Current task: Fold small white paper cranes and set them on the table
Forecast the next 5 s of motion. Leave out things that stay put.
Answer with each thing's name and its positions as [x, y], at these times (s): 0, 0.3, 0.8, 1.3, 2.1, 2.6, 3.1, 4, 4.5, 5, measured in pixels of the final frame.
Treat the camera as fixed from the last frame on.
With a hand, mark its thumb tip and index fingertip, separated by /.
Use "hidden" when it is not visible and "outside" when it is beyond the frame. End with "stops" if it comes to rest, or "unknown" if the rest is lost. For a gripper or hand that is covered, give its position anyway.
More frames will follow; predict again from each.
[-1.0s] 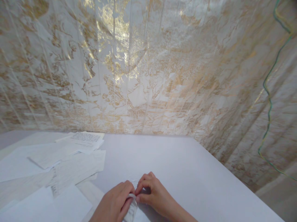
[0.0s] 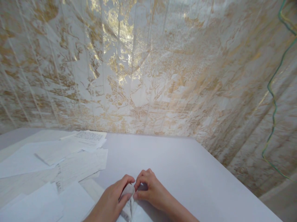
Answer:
small folded white paper crane: [129, 202] [129, 205] [129, 202] [128, 203] [126, 204] [126, 202] [125, 204] [127, 193] stops
left hand: [131, 193]/[135, 187] [129, 193]/[134, 193] [130, 188]/[131, 192] [131, 185]/[133, 191] [131, 186]/[129, 194] [131, 190]/[130, 191] [126, 199]/[130, 186] [136, 185]/[131, 183] [136, 185]/[130, 181] [133, 185]/[130, 181]
right hand: [132, 197]/[133, 194] [129, 201]/[131, 191] [131, 190]/[133, 193] [131, 196]/[133, 197] [129, 196]/[134, 196] [127, 194]/[132, 196] [127, 201]/[131, 197] [132, 182]/[139, 194] [132, 187]/[134, 199] [131, 188]/[127, 198]

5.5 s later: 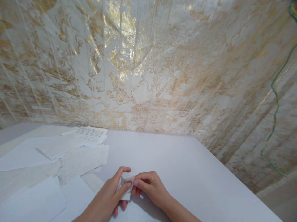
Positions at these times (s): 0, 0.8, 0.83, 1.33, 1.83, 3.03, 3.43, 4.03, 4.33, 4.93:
small folded white paper crane: [127, 187] [131, 198] [131, 198] [131, 199] [128, 198] [132, 187] [131, 185] [130, 183] [128, 186] [128, 186]
left hand: [132, 179]/[130, 172] [130, 185]/[125, 194] [130, 184]/[125, 194] [131, 184]/[126, 196] [131, 179]/[128, 189] unknown
right hand: [132, 181]/[131, 194] [131, 182]/[131, 187] [131, 182]/[131, 186] [132, 186]/[134, 188] [132, 189]/[134, 190] [137, 185]/[130, 186] [141, 183]/[136, 186] [135, 177]/[136, 180] [134, 175]/[134, 181] [135, 171]/[138, 178]

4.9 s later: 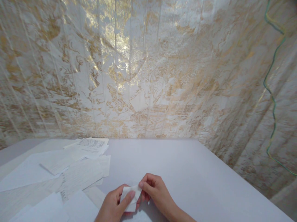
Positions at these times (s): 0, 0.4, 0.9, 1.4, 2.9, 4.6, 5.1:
small folded white paper crane: [131, 197] [133, 198] [132, 200] [135, 197] [129, 216] [129, 204] [130, 203]
right hand: [138, 180]/[141, 189] [138, 178]/[143, 188] [138, 181]/[143, 189] [141, 175]/[146, 184] [129, 218]/[131, 212] [130, 202]/[131, 195] [130, 201]/[131, 196]

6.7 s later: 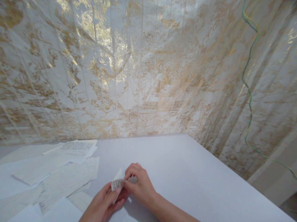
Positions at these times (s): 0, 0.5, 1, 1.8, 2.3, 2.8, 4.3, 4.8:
small folded white paper crane: [118, 184] [118, 195] [120, 193] [119, 187] [120, 189] [124, 184] [123, 184] [125, 187]
left hand: [120, 184]/[121, 181] [128, 194]/[127, 194] [126, 195]/[130, 191] [124, 185]/[121, 196] [123, 187]/[121, 201] [125, 188]/[128, 195] [115, 201]/[121, 183] [119, 195]/[124, 188]
right hand: [124, 185]/[127, 185] [121, 192]/[113, 195] [122, 191]/[117, 192] [124, 174]/[122, 175] [128, 168]/[127, 167] [126, 169]/[131, 178] unknown

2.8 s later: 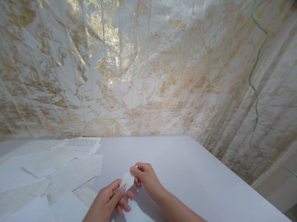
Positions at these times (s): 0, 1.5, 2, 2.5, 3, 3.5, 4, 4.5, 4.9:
small folded white paper crane: [128, 181] [126, 181] [127, 184] [128, 183] [125, 185] [122, 185] [124, 187] [123, 189] [125, 181]
left hand: [129, 185]/[131, 192] [117, 198]/[124, 180] [122, 192]/[126, 185] [120, 188]/[125, 189] [120, 185]/[123, 190] [119, 190]/[122, 186] [120, 186]/[120, 191] [123, 185]/[121, 191] [121, 179]/[118, 188]

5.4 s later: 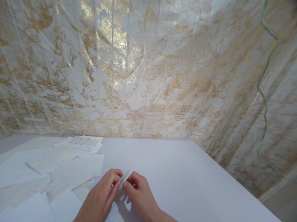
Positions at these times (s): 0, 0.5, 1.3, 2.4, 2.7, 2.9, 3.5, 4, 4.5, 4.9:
small folded white paper crane: [125, 179] [119, 182] [121, 191] [120, 189] [120, 190] [120, 188] [118, 191] [123, 187] [123, 188] [125, 189]
left hand: [120, 182]/[120, 189] [125, 182]/[124, 183] [125, 184]/[119, 193] [121, 183]/[113, 195] [122, 183]/[113, 195] [122, 181]/[114, 194] [121, 183]/[116, 193] [122, 182]/[120, 190] [119, 181]/[118, 188] [121, 180]/[119, 190]
right hand: [120, 183]/[122, 187] [125, 183]/[126, 186] [124, 184]/[126, 184] [123, 183]/[127, 184] [122, 182]/[128, 186] [123, 182]/[129, 185] [120, 185]/[127, 190] stops

